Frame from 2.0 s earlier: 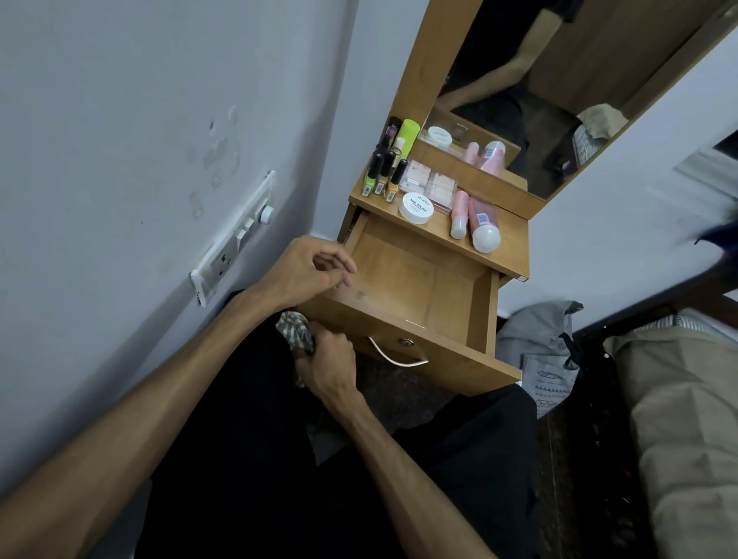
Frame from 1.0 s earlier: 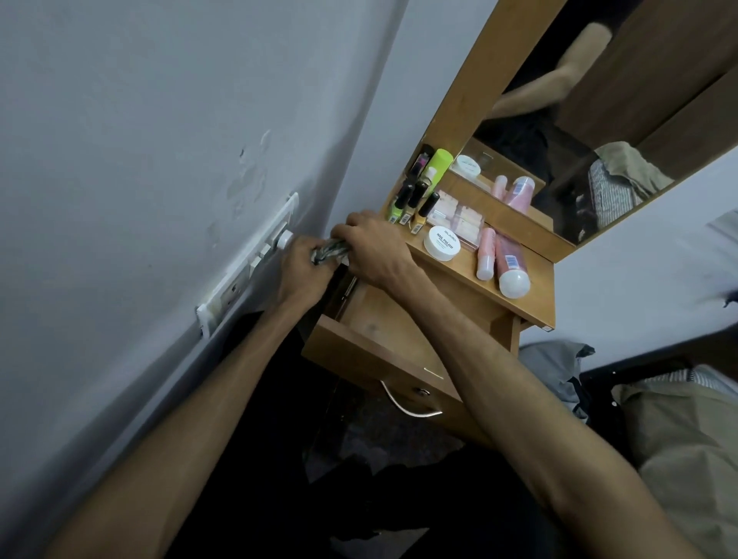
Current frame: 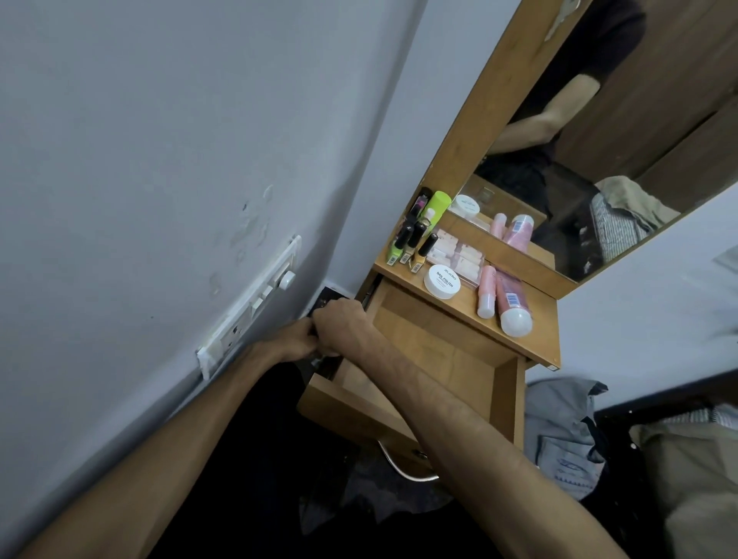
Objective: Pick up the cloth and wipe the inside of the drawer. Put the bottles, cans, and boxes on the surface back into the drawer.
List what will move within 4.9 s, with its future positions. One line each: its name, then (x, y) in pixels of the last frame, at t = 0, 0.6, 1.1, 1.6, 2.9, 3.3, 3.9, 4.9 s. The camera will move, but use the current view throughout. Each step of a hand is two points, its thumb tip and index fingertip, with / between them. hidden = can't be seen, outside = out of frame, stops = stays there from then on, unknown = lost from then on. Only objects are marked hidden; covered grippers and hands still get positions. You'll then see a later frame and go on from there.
green checked cloth: (319, 335) (301, 376) (299, 380) (316, 300) (507, 331) (570, 325) (553, 308) (564, 307)
left hand: (323, 344)/(325, 349) (306, 363)/(306, 357) (306, 372)/(307, 375) (300, 312)/(313, 304) (511, 324)/(506, 299) (578, 351)/(579, 322) (565, 347)/(565, 330) (566, 354)/(570, 344)
right hand: (322, 336)/(326, 328) (309, 357)/(311, 354) (303, 361)/(310, 361) (340, 299)/(326, 285) (523, 330)/(520, 323) (578, 331)/(579, 325) (565, 314)/(570, 308) (575, 317)/(569, 309)

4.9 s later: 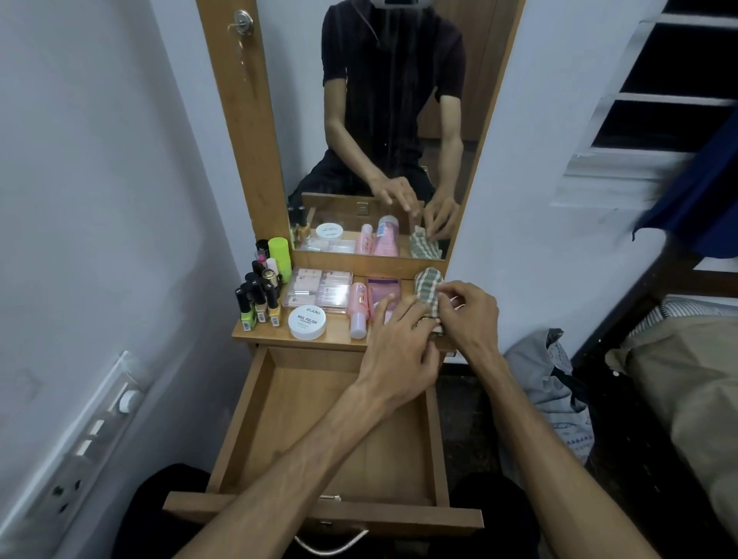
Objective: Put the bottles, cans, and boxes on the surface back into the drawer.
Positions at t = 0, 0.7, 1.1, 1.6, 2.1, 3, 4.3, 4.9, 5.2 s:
green nail polish bottle: (244, 311) (244, 311) (244, 311) (243, 297) (255, 341) (304, 385) (408, 374) stops
orange nail polish bottle: (273, 308) (273, 308) (273, 308) (274, 310) (278, 337) (317, 381) (418, 372) (417, 370) (412, 370)
left hand: (429, 343)/(434, 330) (260, 352)/(266, 346) (235, 303)/(226, 284) (237, 301)/(236, 286) (251, 328)/(251, 312) (303, 379)/(306, 361) (400, 375)/(407, 363) (402, 374)/(408, 355) (395, 373)/(399, 359)
right hand: (443, 297)/(436, 291) (337, 322)/(330, 318) (275, 296)/(274, 291) (264, 293)/(271, 287) (271, 320)/(274, 319) (311, 369)/(315, 363) (420, 372)/(427, 381) (419, 373)/(421, 364) (417, 367)/(418, 362)

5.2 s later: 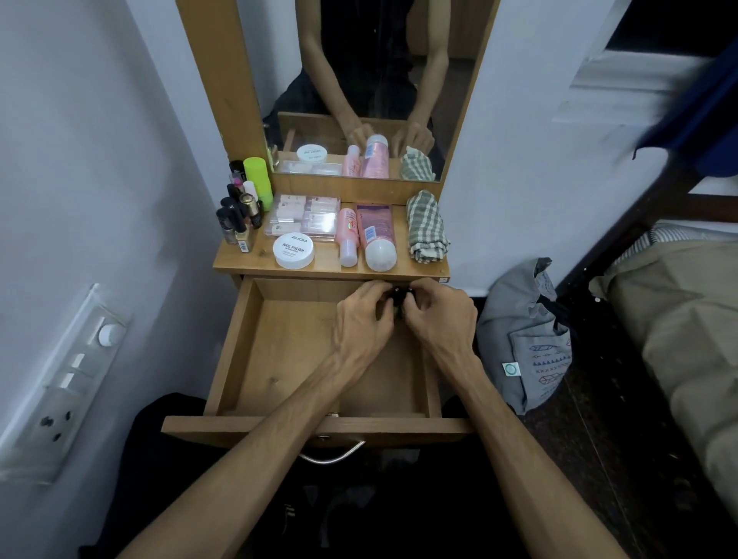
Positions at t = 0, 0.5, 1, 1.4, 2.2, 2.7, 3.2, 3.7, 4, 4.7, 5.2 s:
beige nail polish bottle with black cap: (240, 233) (239, 233) (237, 232) (245, 235) (344, 316) (386, 298) (385, 298) (390, 303) hidden hidden hidden
dark grey nail polish bottle: (227, 226) (227, 226) (225, 220) (226, 225) (328, 308) (378, 323) (378, 322) (378, 317) (403, 316) (404, 314) hidden
left hand: (388, 300)/(391, 286) (246, 246)/(248, 241) (227, 221)/(217, 205) (231, 221)/(220, 214) (332, 313)/(327, 299) (386, 331)/(385, 323) (384, 329)/(381, 322) (384, 323)/(382, 312) (411, 321)/(407, 309) (410, 318)/(409, 304) (391, 305)/(390, 303)
right hand: (410, 293)/(412, 289) (301, 252)/(304, 247) (223, 213)/(233, 192) (232, 214)/(237, 203) (338, 301)/(339, 292) (384, 294)/(387, 287) (383, 299)/(388, 295) (391, 309)/(389, 291) (418, 308)/(414, 293) (424, 313)/(419, 296) (396, 287)/(390, 275)

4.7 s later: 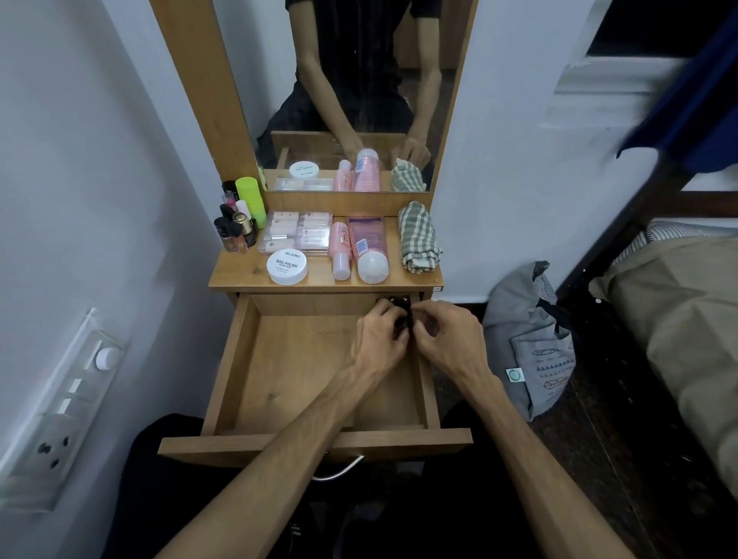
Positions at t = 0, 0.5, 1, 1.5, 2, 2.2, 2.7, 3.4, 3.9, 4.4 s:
brown nail polish bottle with dark cap: (225, 234) (225, 234) (224, 231) (223, 229) (222, 233) (224, 237) (235, 260) (362, 327) (375, 323) (376, 323)
dark nail polish bottle with gold cap: (246, 229) (246, 229) (246, 229) (244, 228) (242, 226) (247, 229) (260, 228) (373, 305) (393, 323) (391, 324)
left hand: (406, 329)/(404, 315) (384, 317)/(384, 315) (232, 244)/(228, 235) (226, 236)/(214, 220) (229, 238)/(220, 222) (231, 242)/(222, 229) (241, 267)/(233, 248) (366, 336)/(364, 321) (377, 332)/(377, 320) (378, 333)/(379, 319)
right hand: (418, 323)/(413, 306) (388, 299)/(382, 287) (272, 254)/(270, 244) (227, 231)/(225, 215) (240, 229)/(227, 208) (240, 229)/(230, 207) (256, 229)/(264, 219) (374, 300)/(377, 290) (390, 324)/(391, 314) (388, 324)/(389, 316)

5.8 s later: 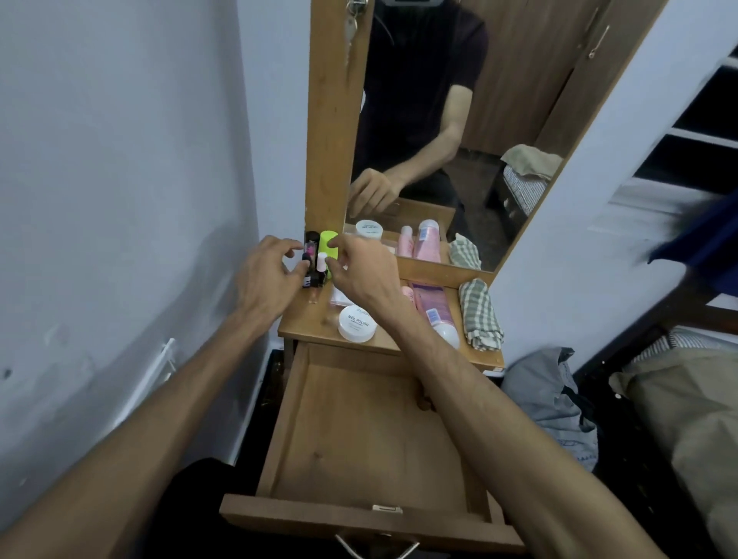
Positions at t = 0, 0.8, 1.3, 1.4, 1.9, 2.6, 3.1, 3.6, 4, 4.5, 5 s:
black nail polish bottle with pale label: (307, 272) (294, 268) (373, 322) (397, 348) (447, 411) (441, 406) (441, 407) hidden hidden hidden hidden
black nail polish bottle with white cap: (319, 270) (335, 273) (408, 320) (426, 346) (460, 409) (458, 410) (461, 408) hidden hidden hidden hidden
left hand: (306, 260)/(301, 244) (304, 265)/(293, 263) (381, 325)/(371, 318) (408, 352)/(397, 347) (455, 421)/(449, 415) (450, 414)/(445, 407) (451, 415)/(444, 403) (408, 380)/(409, 378) (306, 280)/(312, 279) (317, 247)/(303, 238) (312, 254)/(305, 252)
right hand: (326, 256)/(329, 242) (341, 259)/(348, 257) (418, 308)/(420, 303) (436, 334)/(440, 332) (469, 405)/(465, 403) (466, 404)/(463, 398) (468, 408)/(464, 397) (449, 370)/(445, 367) (376, 300)/(371, 297) (337, 246)/(344, 235) (328, 246)/(339, 235)

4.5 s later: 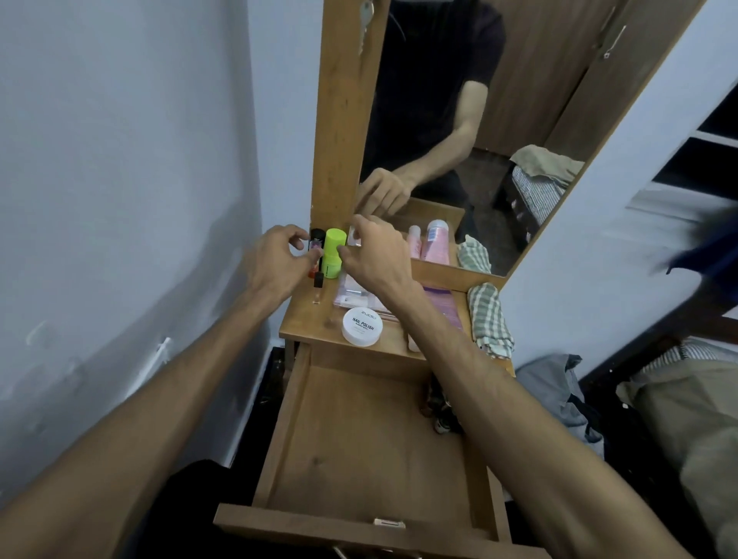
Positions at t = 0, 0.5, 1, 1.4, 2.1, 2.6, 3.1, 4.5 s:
lime green can: (333, 252) (333, 256) (335, 254) (368, 244) (469, 395) (471, 436) (467, 435) hidden
slim pink lip balm tube: (315, 255) (312, 257) (309, 257) (309, 253) (431, 372) (445, 423) (446, 423) hidden
left hand: (322, 245)/(307, 235) (316, 252)/(309, 250) (312, 250)/(307, 248) (309, 240)/(303, 238) (443, 383)/(435, 372) (455, 434)/(452, 428) (454, 437)/(452, 430) (311, 246)/(302, 225)
right hand: (343, 245)/(350, 233) (334, 244)/(345, 233) (334, 244)/(342, 226) (365, 227)/(377, 209) (476, 387)/(477, 368) (472, 439)/(473, 415) (469, 441)/(471, 418) (318, 290)/(325, 263)

